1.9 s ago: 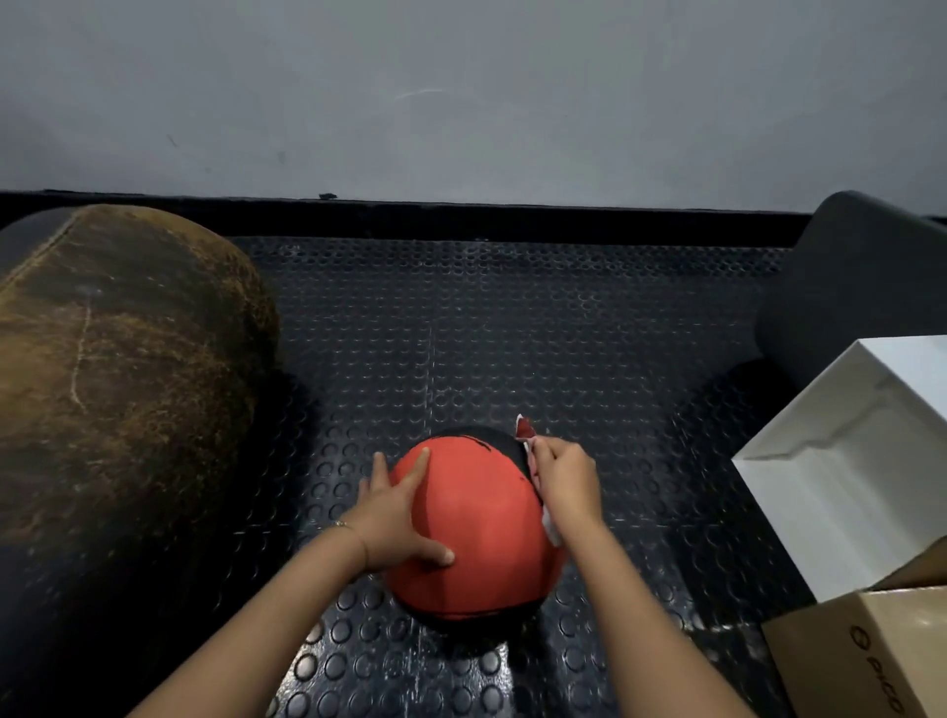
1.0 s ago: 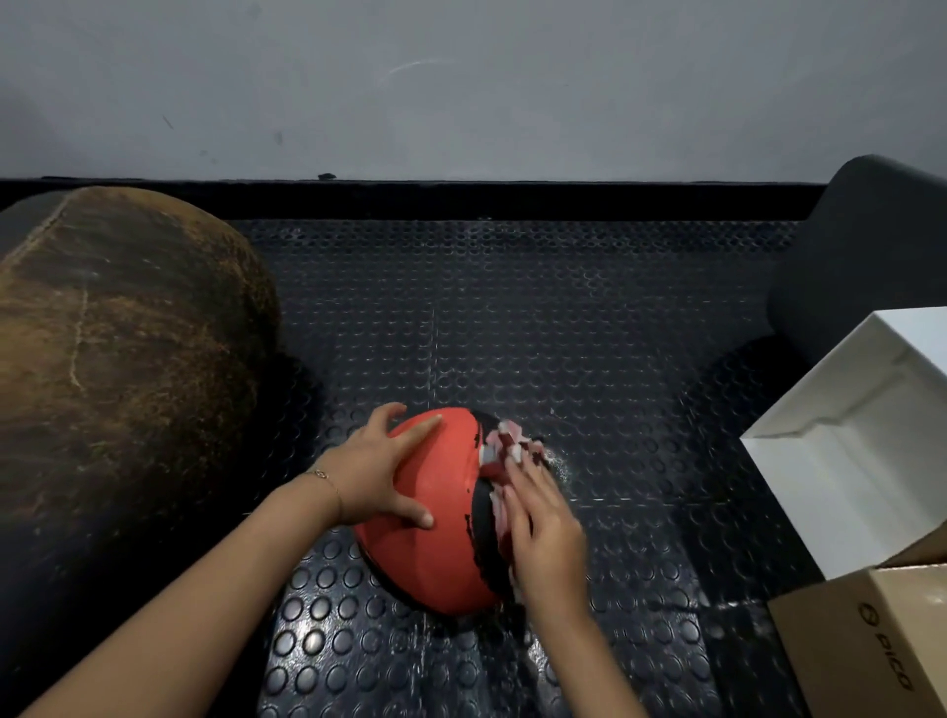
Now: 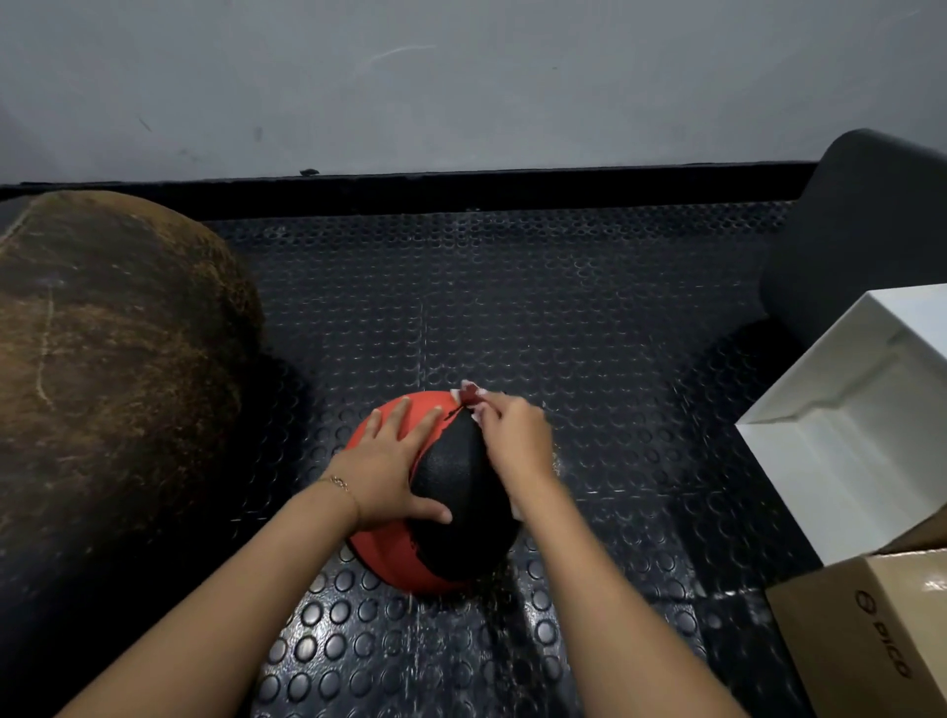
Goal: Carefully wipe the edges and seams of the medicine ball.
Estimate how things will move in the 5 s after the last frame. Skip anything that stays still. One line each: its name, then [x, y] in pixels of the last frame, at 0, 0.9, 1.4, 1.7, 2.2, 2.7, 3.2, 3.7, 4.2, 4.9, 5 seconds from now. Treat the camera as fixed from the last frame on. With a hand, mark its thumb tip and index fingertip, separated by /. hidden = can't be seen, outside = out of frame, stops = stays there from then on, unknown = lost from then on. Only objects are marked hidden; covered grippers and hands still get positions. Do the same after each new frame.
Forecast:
red and black medicine ball: [435, 493] [404, 498] [407, 508] [411, 507] [415, 504] [410, 499] [531, 516] [485, 524] [490, 518] [472, 550] [473, 542]
black, red and white patterned cloth: [475, 403] [475, 437] [406, 434] [499, 481] [503, 482] [488, 565] [635, 464] [501, 428] [466, 445] [588, 557] [584, 542]
left hand: [448, 518]/[439, 399] [398, 545]/[377, 408] [401, 566]/[370, 422] [404, 563]/[389, 426] [402, 551]/[377, 420] [405, 458]/[362, 406] [479, 500]/[457, 455] [466, 538]/[415, 443] [481, 513]/[417, 436] [421, 570]/[406, 457] [421, 532]/[411, 432]
right hand: [487, 403]/[478, 388] [482, 450]/[477, 430] [408, 445]/[406, 429] [510, 480]/[504, 469] [505, 481]/[501, 466] [510, 483]/[467, 495] [627, 469]/[627, 460] [506, 442]/[501, 426] [488, 469]/[473, 453] [595, 524]/[577, 518] [591, 534]/[581, 522]

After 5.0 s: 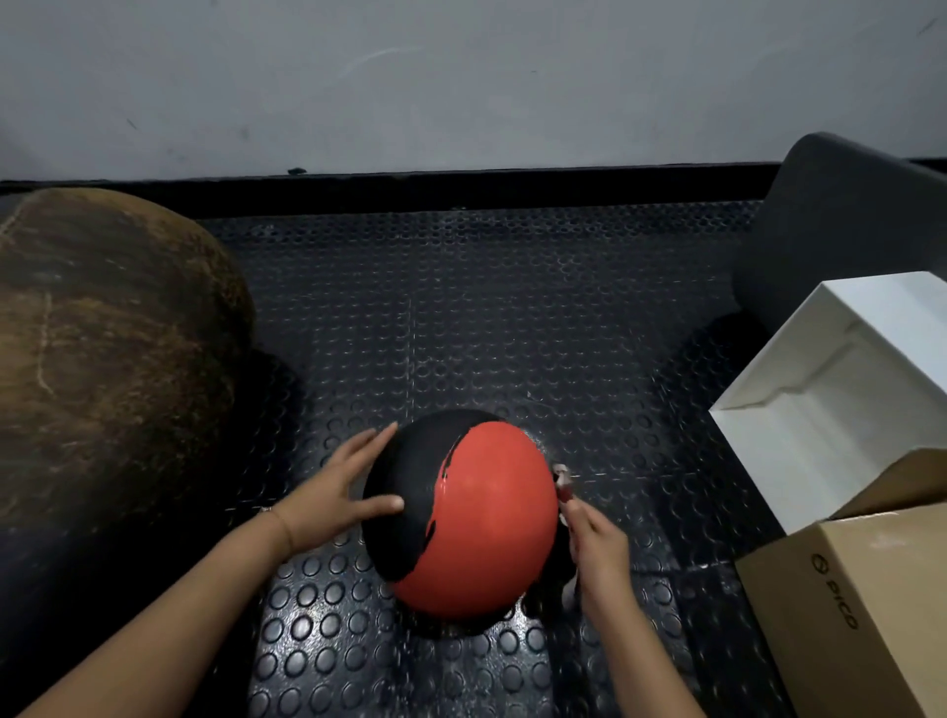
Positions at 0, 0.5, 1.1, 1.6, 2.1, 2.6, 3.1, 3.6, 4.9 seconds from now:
red and black medicine ball: [460, 515] [463, 455] [484, 462] [475, 460] [429, 429] [438, 448] [528, 479] [435, 474] [430, 487]
black, red and white patterned cloth: [565, 518] [503, 403] [513, 420] [559, 427] [534, 443] [512, 494] [619, 501] [491, 396] [485, 415]
left hand: [412, 505]/[402, 415] [486, 418]/[472, 358] [490, 420]/[499, 365] [497, 416]/[477, 362] [396, 352]/[398, 341] [454, 401]/[395, 356] [578, 478]/[523, 388] [408, 510]/[390, 387] [412, 542]/[378, 417]
right hand: [572, 511]/[563, 500] [496, 425]/[498, 406] [508, 457]/[504, 438] [558, 416]/[557, 407] [544, 427]/[534, 413] [520, 461]/[503, 449] [612, 499]/[601, 498] [494, 420]/[486, 403] [484, 431]/[484, 417]

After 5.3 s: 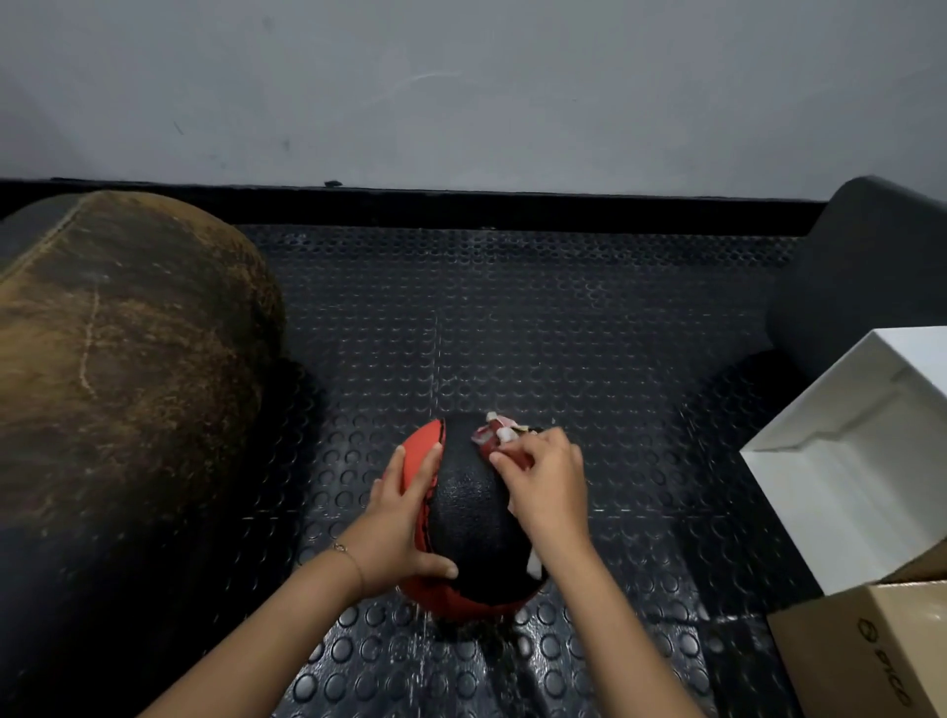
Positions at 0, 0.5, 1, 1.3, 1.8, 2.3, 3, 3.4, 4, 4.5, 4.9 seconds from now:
red and black medicine ball: [472, 517] [477, 518] [469, 514] [483, 527] [520, 511] [497, 519] [503, 522] [492, 521] [483, 521] [488, 523] [473, 522]
black, red and white patterned cloth: [502, 440] [525, 440] [579, 532] [546, 615] [621, 496] [471, 434] [563, 452] [583, 470] [578, 533] [571, 479] [569, 514]
left hand: [457, 570]/[437, 439] [462, 570]/[446, 441] [500, 487]/[445, 401] [516, 522]/[466, 420] [535, 504]/[470, 423] [507, 524]/[451, 428] [493, 535]/[441, 431] [481, 538]/[422, 436] [456, 549]/[410, 444] [460, 552]/[415, 444] [443, 533]/[420, 417]
right hand: [495, 444]/[500, 440] [523, 441]/[525, 443] [581, 521]/[569, 524] [579, 524]/[526, 525] [617, 512]/[616, 501] [476, 445]/[471, 439] [569, 476]/[563, 463] [575, 499]/[570, 489] [577, 529]/[571, 520] [574, 479]/[567, 474] [572, 494]/[562, 486]

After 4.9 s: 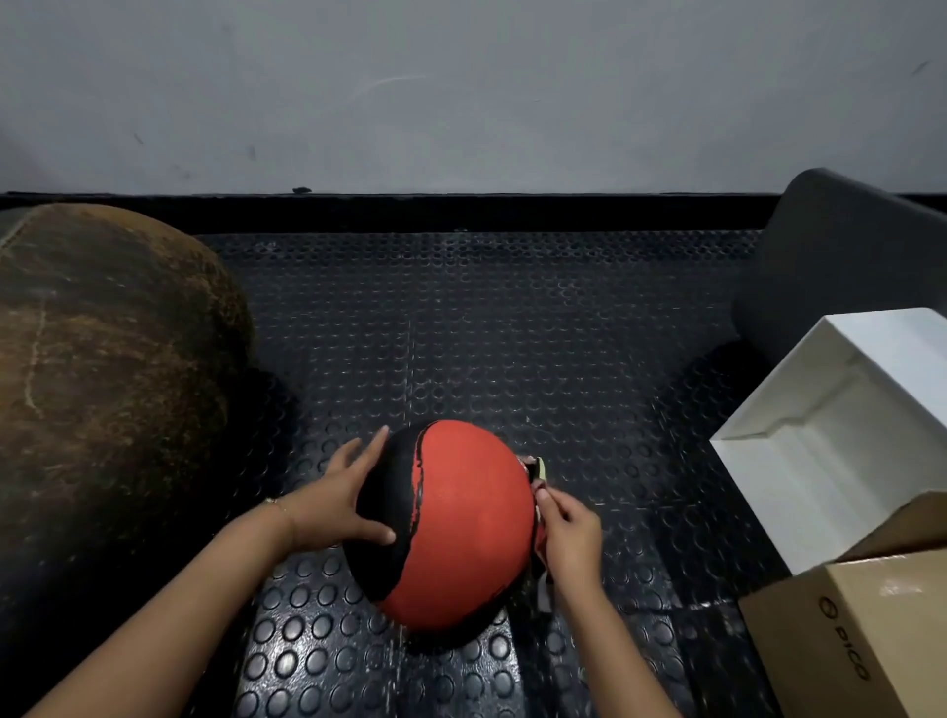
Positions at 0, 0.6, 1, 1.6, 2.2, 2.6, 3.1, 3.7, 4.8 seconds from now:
black, red and white patterned cloth: [539, 511] [493, 427] [461, 429] [443, 445] [537, 419] [472, 470] [499, 436] [428, 415] [572, 477]
left hand: [409, 537]/[385, 422] [451, 528]/[438, 430] [445, 533]/[435, 433] [453, 522]/[423, 424] [453, 522]/[428, 420] [450, 523]/[429, 421] [454, 534]/[432, 426] [441, 530]/[399, 423] [482, 521]/[437, 412]
right hand: [540, 491]/[531, 483] [500, 421]/[492, 425] [471, 435]/[465, 423] [451, 457]/[444, 451] [564, 390]/[540, 393] [482, 441]/[484, 419] [507, 440]/[495, 446] [439, 403]/[437, 410] [585, 464]/[573, 460]

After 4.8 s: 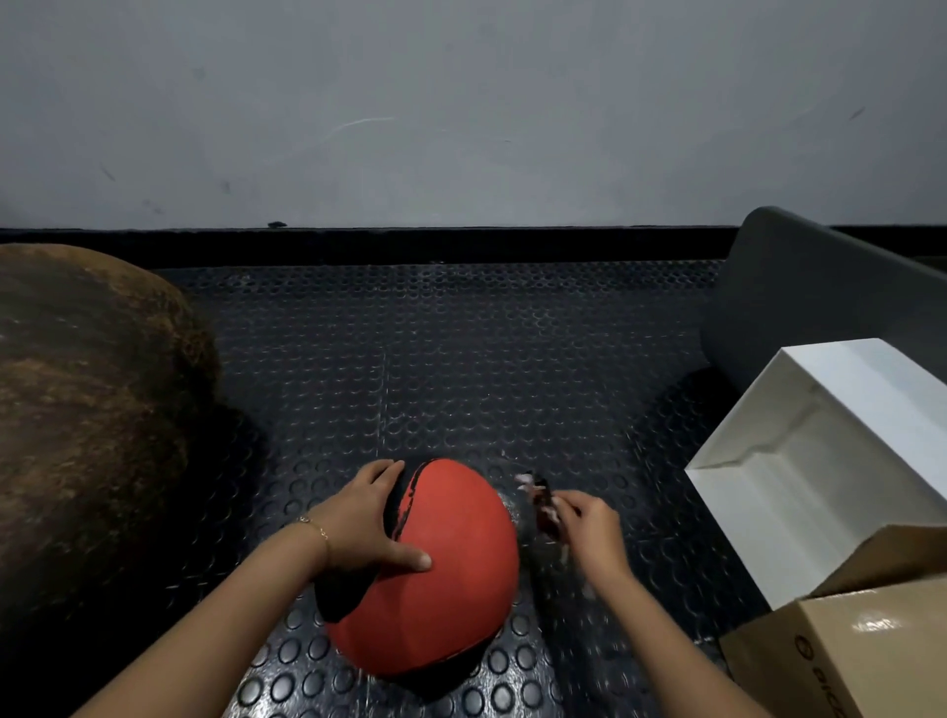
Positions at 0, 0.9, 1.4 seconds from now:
red and black medicine ball: [422, 570] [421, 560] [438, 513]
black, red and white patterned cloth: [545, 515] [576, 533] [571, 524]
left hand: [445, 572]/[404, 452] [439, 565]/[410, 447] [448, 549]/[414, 447]
right hand: [557, 501]/[546, 497] [563, 555]/[570, 522] [556, 542]/[553, 520]

